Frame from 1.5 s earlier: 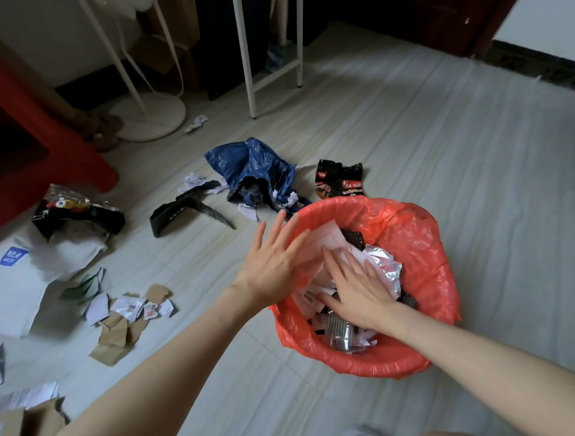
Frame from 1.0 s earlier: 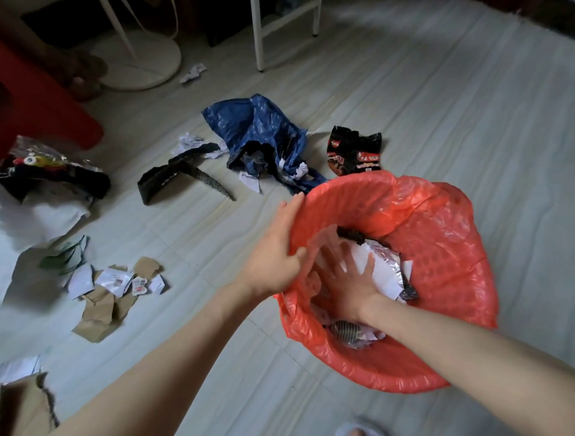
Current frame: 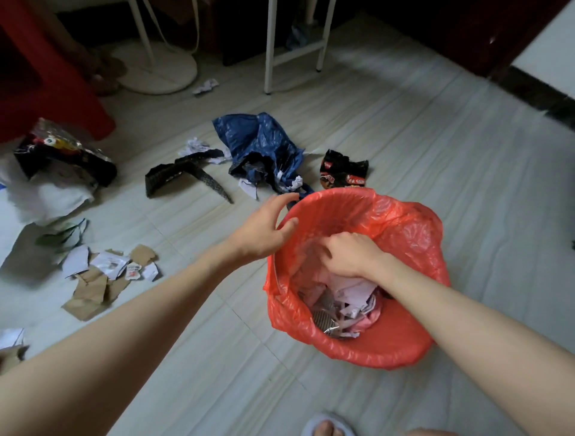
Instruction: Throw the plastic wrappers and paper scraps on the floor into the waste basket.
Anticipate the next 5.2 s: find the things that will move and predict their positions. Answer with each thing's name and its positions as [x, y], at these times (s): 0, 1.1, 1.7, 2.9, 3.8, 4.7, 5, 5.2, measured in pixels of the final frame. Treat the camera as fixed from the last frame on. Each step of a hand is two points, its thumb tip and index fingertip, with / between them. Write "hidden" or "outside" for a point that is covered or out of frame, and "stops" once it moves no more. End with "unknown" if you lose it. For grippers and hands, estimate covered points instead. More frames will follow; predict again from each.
bunch of brown cardboard and white paper scraps: [106, 277] [108, 266] [111, 274] [132, 276] [164, 242] [375, 243] [364, 227] [352, 221]
green and white paper scrap: [65, 236] [65, 236] [65, 236] [105, 268] [93, 246] [344, 285] hidden hidden
left hand: [298, 217]/[299, 194] [100, 281]/[69, 244] [106, 298]/[102, 275] [102, 271]/[103, 277] [92, 254]/[81, 240] [336, 260]/[324, 240] [354, 235]/[344, 224] [345, 239]/[334, 237]
right hand: [318, 253]/[316, 244] [128, 258]/[151, 247] [110, 269]/[125, 259] [130, 271]/[122, 266] [167, 228]/[160, 232] [388, 237]/[387, 236] [379, 222]/[375, 217] [369, 213]/[362, 203]

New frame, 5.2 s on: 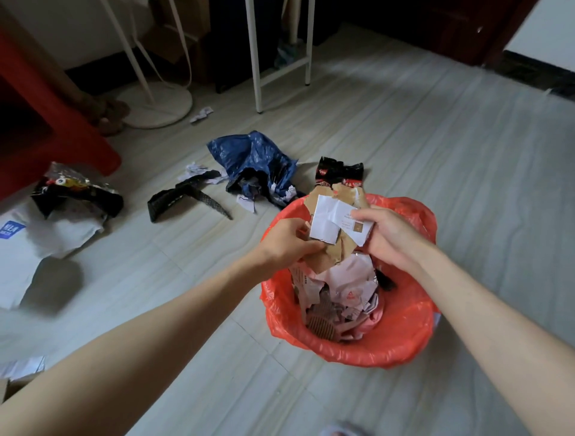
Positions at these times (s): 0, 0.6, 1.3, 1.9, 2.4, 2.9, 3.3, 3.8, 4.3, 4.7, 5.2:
waste basket with red liner: [350, 283] [350, 283] [369, 285] [389, 279] [364, 287] [388, 230] [419, 221] [419, 171] [404, 156] stops
bunch of brown cardboard and white paper scraps: [334, 227] [342, 266] [397, 153] stops
left hand: [325, 243]/[313, 242] [285, 231]/[289, 196] [290, 227]/[286, 214] [253, 209]/[256, 211] [312, 222]/[314, 207] [328, 223]/[329, 221] [287, 213]/[296, 211] [284, 201]/[288, 199] [335, 174]/[336, 175] [297, 183]/[298, 178] [296, 201]/[281, 175]
right hand: [347, 216]/[339, 207] [312, 270]/[316, 240] [318, 238]/[330, 233] [322, 197]/[312, 196] [385, 199]/[380, 190] [354, 203]/[350, 193] [365, 223]/[368, 214] [410, 190]/[405, 179] [381, 168]/[363, 148] [329, 192]/[328, 171] [312, 214]/[315, 176]

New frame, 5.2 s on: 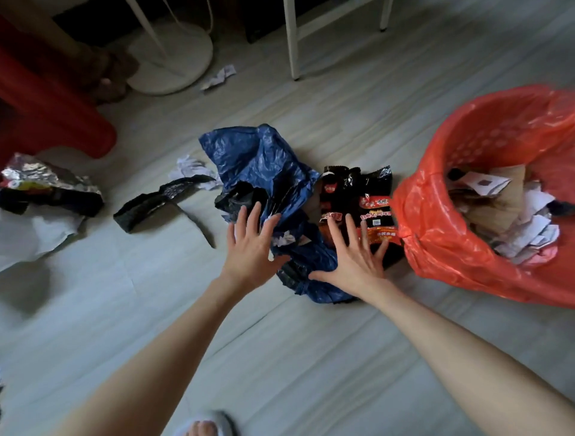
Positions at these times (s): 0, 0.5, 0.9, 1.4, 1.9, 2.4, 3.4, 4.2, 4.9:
blue plastic mailer bag: [270, 198] [252, 197] [235, 188] [334, 24] [551, 149] [475, 190] [449, 220] [454, 248] [446, 242]
black and red noodle wrapper: [358, 205] [351, 202] [340, 182] [457, 96] outside outside [538, 183] [508, 200] [499, 201]
left hand: [287, 254]/[275, 209] [272, 244]/[267, 228] [256, 214]/[249, 207] [355, 35]/[343, 31] [521, 184]/[511, 184] [486, 218]/[508, 171] [428, 150]/[450, 96] [429, 157]/[449, 107] [428, 155]/[442, 110]
right hand: [306, 276]/[331, 215] [338, 251]/[327, 225] [332, 220]/[324, 198] [475, 32]/outside outside [497, 237]/[484, 227] [441, 189]/[466, 166] [434, 201]/[437, 191] [411, 211]/[427, 198]

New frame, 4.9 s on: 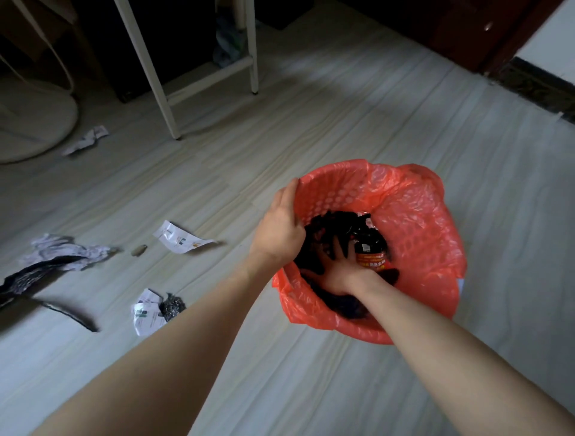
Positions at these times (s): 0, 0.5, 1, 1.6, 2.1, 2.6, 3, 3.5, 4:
black and red noodle wrapper: [358, 243] [346, 251] stops
black bubble wrap strip with crumpled paper: [40, 272] [40, 272] [40, 272] [64, 281] [83, 295] [98, 309] [78, 322] [60, 322] [121, 169]
white printed paper scrap with black plastic piece: [155, 312] [155, 312] [151, 318] [143, 317] [165, 229] [151, 253] [120, 254] [127, 264] [251, 138]
curled white label scrap: [181, 238] [181, 238] [181, 238] [181, 238] [185, 241] [168, 276] [175, 254] [149, 292] [276, 205]
left hand: [290, 217]/[295, 176] [200, 215]/[206, 195] [83, 316]/[76, 280] [94, 270]/[77, 243] [79, 296]/[82, 282] [89, 322]/[93, 303] [74, 333]/[77, 317] [51, 324]/[55, 309] [118, 160]/[105, 149]
right hand: [292, 263]/[309, 241] [237, 207]/[241, 194] [154, 322]/[187, 284] [145, 323]/[149, 312] [172, 242]/[177, 234] [163, 259]/[166, 244] [138, 251]/[140, 245] [139, 271]/[148, 266] [249, 149]/[261, 154]

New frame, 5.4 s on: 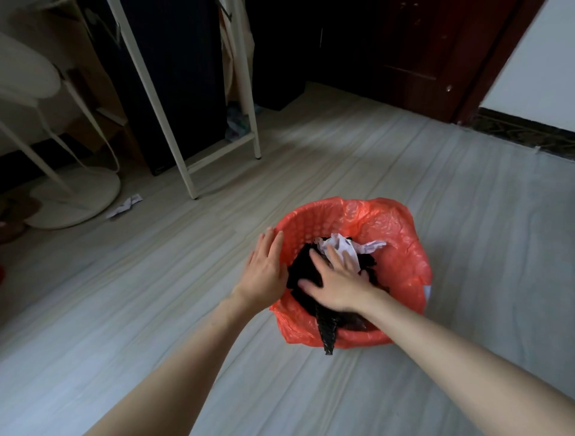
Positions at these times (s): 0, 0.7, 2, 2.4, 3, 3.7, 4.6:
black bubble wrap strip with crumpled paper: [331, 306] [338, 313] [338, 314] [363, 295] stops
curled white label scrap: [350, 256] [353, 267] [350, 268] hidden hidden hidden hidden
small crumpled white paper scrap: [124, 206] [124, 206] [124, 206] [124, 206] [124, 206] [122, 204] [107, 222]
left hand: [277, 265]/[276, 229] [284, 267]/[276, 226] [280, 262]/[276, 231] [207, 235]/[209, 214] [110, 303]/[94, 280] [118, 299]/[91, 274] [117, 300]/[90, 274]
right hand: [299, 278]/[311, 247] [309, 292]/[312, 269] [301, 289]/[311, 263] [247, 213]/[257, 208] [119, 261]/[133, 245] [108, 225]/[116, 208] [101, 219]/[112, 219]

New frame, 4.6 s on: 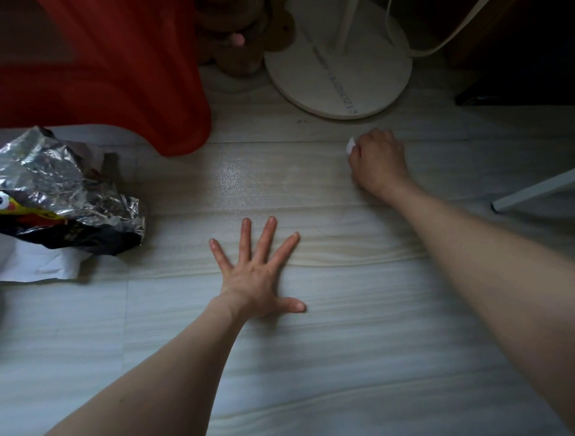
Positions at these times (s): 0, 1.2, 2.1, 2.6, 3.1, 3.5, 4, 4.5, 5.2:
small crumpled white paper scrap: [353, 146] [325, 239] [87, 234] [85, 277] [240, 300] hidden hidden hidden outside
white mailer bag with blue logo: [38, 261] [38, 261] [38, 261] outside [105, 231] outside hidden outside outside
black foil wrapper with cartoon chicken: [63, 196] [63, 196] [63, 196] [52, 207] [260, 289] outside hidden hidden outside
left hand: [307, 307]/[296, 230] [306, 304]/[295, 227] outside outside outside unknown
right hand: [355, 141]/[361, 144] [326, 235]/[333, 238] [83, 234]/[93, 239] [41, 253]/[61, 258] [201, 242]/[202, 252] unknown

